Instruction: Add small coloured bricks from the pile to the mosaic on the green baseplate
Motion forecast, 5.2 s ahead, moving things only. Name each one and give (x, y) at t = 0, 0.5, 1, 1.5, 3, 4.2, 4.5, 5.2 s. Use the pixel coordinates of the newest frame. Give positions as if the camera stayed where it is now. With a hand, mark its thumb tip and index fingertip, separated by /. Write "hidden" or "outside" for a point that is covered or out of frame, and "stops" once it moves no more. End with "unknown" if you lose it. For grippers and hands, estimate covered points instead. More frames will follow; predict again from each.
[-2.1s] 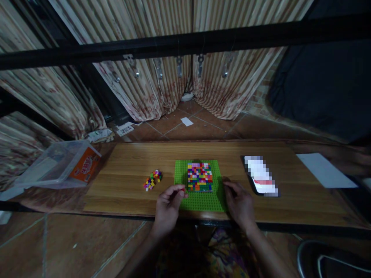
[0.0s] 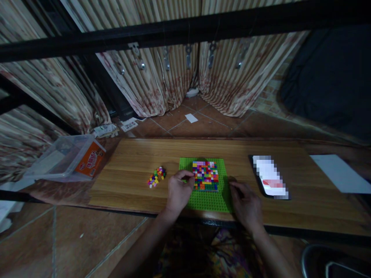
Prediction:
left hand: (193, 177)/(196, 177) (193, 178)/(196, 179) (194, 174)/(196, 175) (195, 174)/(195, 175) (151, 189)/(150, 188) (193, 184)/(199, 182) (194, 181)/(198, 179) (196, 179)/(199, 178)

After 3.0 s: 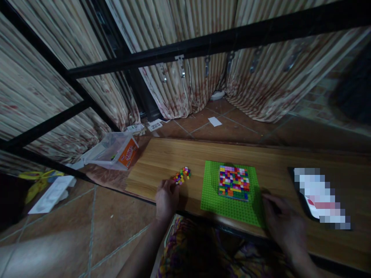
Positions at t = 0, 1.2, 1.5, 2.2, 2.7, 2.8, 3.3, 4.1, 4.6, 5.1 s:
left hand: (177, 186)/(176, 184) (222, 187)/(227, 186) (222, 185)/(227, 183) (224, 183)/(227, 182) (223, 184)/(226, 184) (224, 184)/(227, 185) (222, 182)/(225, 181) (222, 181)/(221, 176) stops

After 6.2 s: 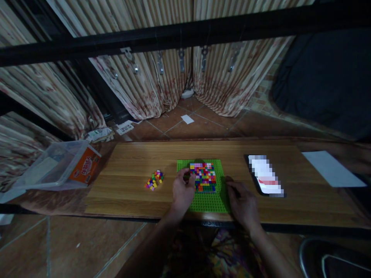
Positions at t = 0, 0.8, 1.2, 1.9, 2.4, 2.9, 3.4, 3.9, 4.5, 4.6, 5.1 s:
small toy brick: hidden hidden hidden hidden (176, 186) (180, 187) (181, 186) (183, 187) (193, 179) (194, 178) (198, 179)
left hand: (194, 174)/(192, 170) (194, 170)/(191, 167) (177, 175)/(177, 171) (160, 183)/(161, 181) (175, 189)/(180, 186) (179, 190)/(183, 187) (179, 189)/(183, 188) (181, 189)/(185, 188) (192, 183)/(196, 180) (193, 181)/(198, 179) (197, 181)/(200, 180)

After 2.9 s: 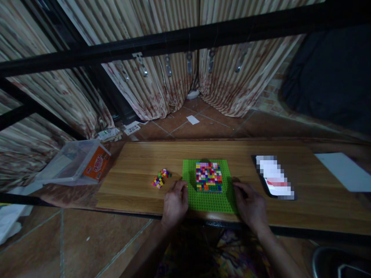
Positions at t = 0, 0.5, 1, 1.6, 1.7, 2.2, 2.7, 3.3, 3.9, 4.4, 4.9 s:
small toy brick: (186, 185) (186, 185) (188, 185) (199, 178) (200, 177) (204, 178) (203, 177) hidden hidden hidden hidden
left hand: (185, 188)/(189, 185) (185, 188)/(188, 186) (187, 188)/(191, 187) (197, 182)/(202, 179) (199, 180)/(204, 178) (203, 180)/(206, 179) (200, 184)/(206, 178) (200, 187)/(206, 177) (193, 176)/(194, 168) (202, 174)/(199, 168) (203, 175)/(198, 167)

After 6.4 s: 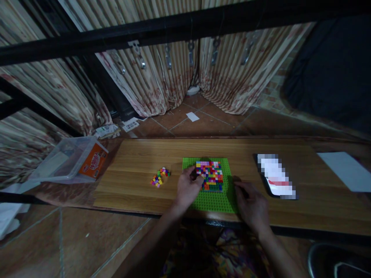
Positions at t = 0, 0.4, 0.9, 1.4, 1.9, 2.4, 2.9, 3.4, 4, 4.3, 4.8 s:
left hand: (201, 176)/(202, 171) (201, 177)/(202, 170) (201, 175)/(200, 168) (204, 175)/(201, 169) (204, 175)/(202, 169) (207, 175)/(203, 171) (203, 169)/(203, 170) (200, 168)/(199, 166) (231, 196)/(222, 168) (234, 200)/(221, 168) unknown

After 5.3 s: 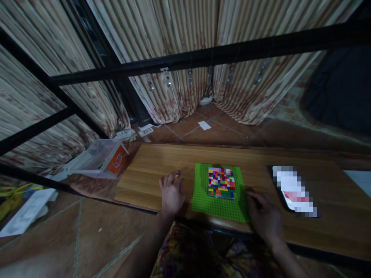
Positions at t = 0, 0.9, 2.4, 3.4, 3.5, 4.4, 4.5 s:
left hand: (182, 183)/(185, 176) (183, 178)/(185, 178) (209, 186)/(216, 185) (210, 185)/(215, 185) (210, 185)/(215, 184) (211, 186)/(215, 179) (210, 189)/(214, 182)

